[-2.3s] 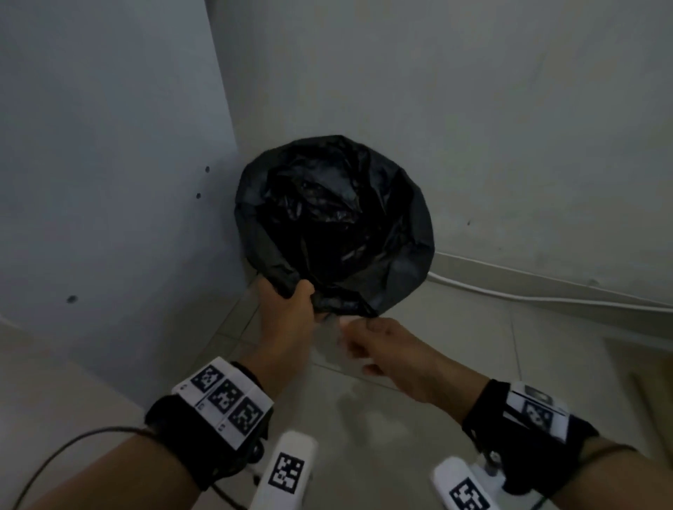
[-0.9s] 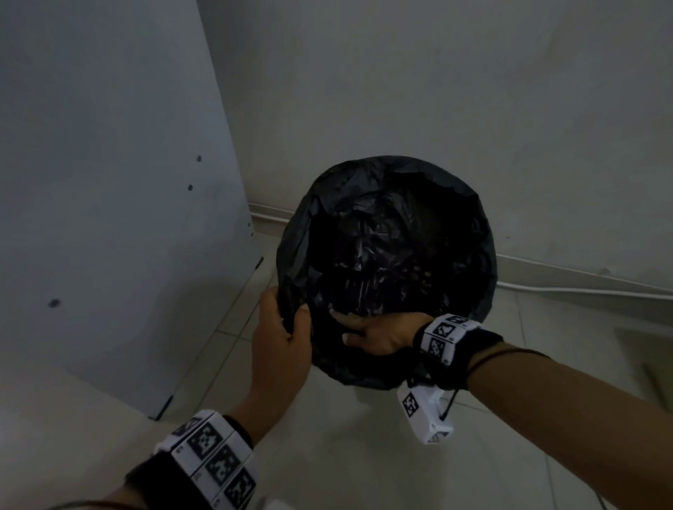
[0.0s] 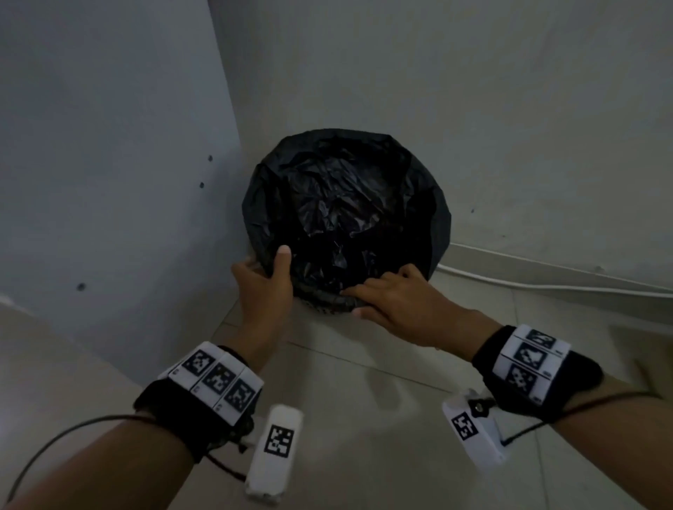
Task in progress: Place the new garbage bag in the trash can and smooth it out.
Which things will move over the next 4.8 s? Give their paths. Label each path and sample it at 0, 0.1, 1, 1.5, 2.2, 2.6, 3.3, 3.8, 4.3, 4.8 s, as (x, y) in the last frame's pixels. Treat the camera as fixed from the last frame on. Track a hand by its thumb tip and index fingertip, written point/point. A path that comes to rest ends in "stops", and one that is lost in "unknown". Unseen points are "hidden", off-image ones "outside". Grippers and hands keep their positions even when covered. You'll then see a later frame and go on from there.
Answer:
black garbage bag: (346, 218) (342, 219) (342, 223) (350, 225) (353, 224) (342, 237) (371, 249) (382, 260) (385, 265) (356, 237)
blue perforated trash can: (343, 242) (339, 244) (344, 280) (346, 280) (352, 248) (342, 248) (372, 259) (383, 267) (383, 273) (353, 246)
left hand: (286, 246)/(268, 256) (307, 258)/(291, 264) (295, 270)/(277, 263) (281, 265)/(276, 267) (327, 278)/(310, 262) (335, 311)/(310, 305) (326, 307)/(307, 293) (320, 305)/(307, 288) (317, 311)/(307, 293) (295, 281)/(281, 268)
right hand: (357, 314)/(350, 303) (351, 308)/(342, 292) (410, 285)/(400, 279) (430, 272)/(398, 282) (415, 279)/(393, 281) (389, 318)/(370, 310) (380, 343)/(389, 315) (396, 318)/(383, 271) (378, 278)/(373, 268) (350, 276)/(352, 262)

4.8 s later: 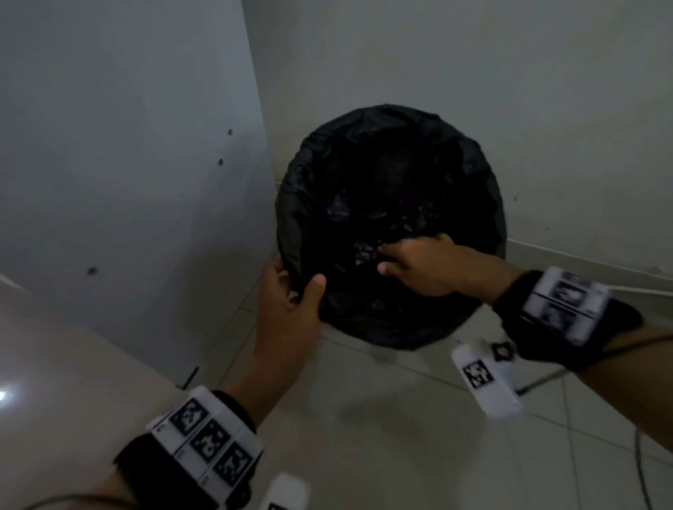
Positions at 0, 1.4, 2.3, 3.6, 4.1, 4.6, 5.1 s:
black garbage bag: (390, 225) (369, 208) (368, 207) (369, 210) (355, 211) (365, 210) (359, 215)
blue perforated trash can: (389, 237) (388, 297) (384, 296) (367, 225) (355, 223) (364, 223) (359, 226)
left hand: (321, 273)/(307, 258) (358, 258)/(340, 247) (357, 257)/(333, 251) (346, 290)/(327, 267) (358, 297)/(316, 259) (352, 293)/(334, 269) (368, 310)/(357, 287)
right hand: (380, 268)/(380, 252) (446, 284)/(447, 282) (436, 275)/(430, 283) (398, 295)/(384, 288) (395, 292)/(382, 284) (405, 294)/(396, 284) (407, 300)/(391, 297)

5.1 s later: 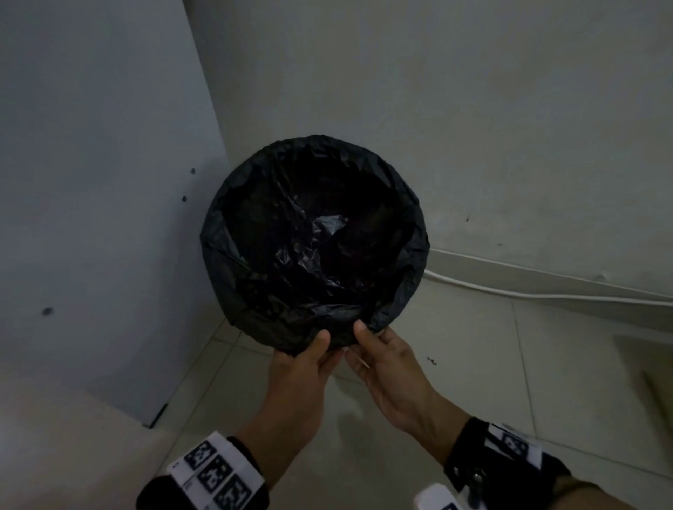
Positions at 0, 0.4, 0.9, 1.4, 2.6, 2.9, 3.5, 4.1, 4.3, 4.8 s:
black garbage bag: (314, 243) (331, 241) (377, 274) (373, 280) (329, 234) (317, 235) (333, 228) (336, 229) stops
blue perforated trash can: (314, 253) (331, 252) (377, 281) (371, 286) (329, 244) (330, 316) (354, 309) stops
left hand: (327, 333)/(318, 311) (314, 323)/(291, 297) (325, 350)/(306, 316) (314, 358)/(296, 325) (293, 296)/(277, 269) (282, 271)/(268, 250) (329, 270)/(318, 261) (326, 271)/(313, 257) (327, 271)/(315, 256) (318, 271)/(305, 251)
right hand: (361, 321)/(348, 319) (379, 315)/(361, 317) (339, 338)/(326, 334) (360, 316)/(368, 302) (373, 367)/(368, 385) (391, 315)/(387, 319) (397, 293)/(394, 288) (405, 286)/(405, 284) (398, 284)/(399, 282) (408, 275)/(398, 268)

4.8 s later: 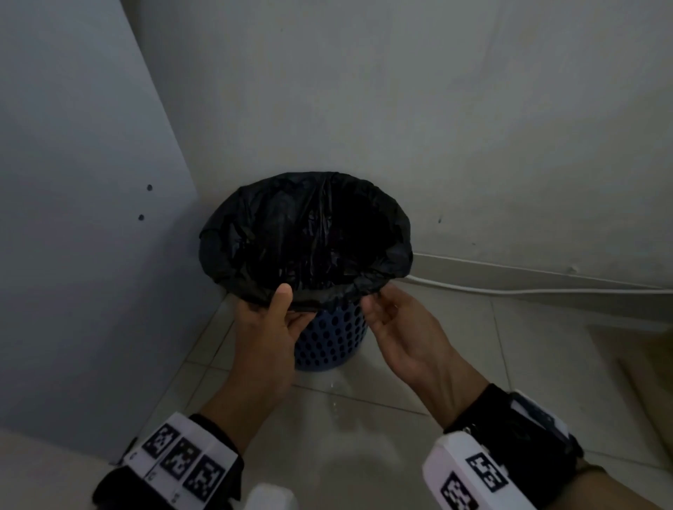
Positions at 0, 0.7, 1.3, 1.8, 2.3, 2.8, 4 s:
black garbage bag: (306, 241) (299, 247) (307, 247) (304, 259) (291, 245) (259, 223) (251, 212)
blue perforated trash can: (325, 323) (307, 282) (310, 285) (305, 284) (304, 328) (289, 297) (252, 225)
left hand: (285, 286)/(270, 266) (291, 307)/(261, 285) (280, 301)/(251, 285) (295, 323)/(257, 311) (277, 290)/(238, 283) (249, 264)/(233, 276) (204, 284)/(214, 304)
right hand: (378, 283)/(368, 276) (377, 294)/(355, 288) (373, 284)/(355, 283) (379, 288)/(369, 291) (367, 268)/(356, 265) (323, 238)/(329, 248) (343, 228)/(329, 262)

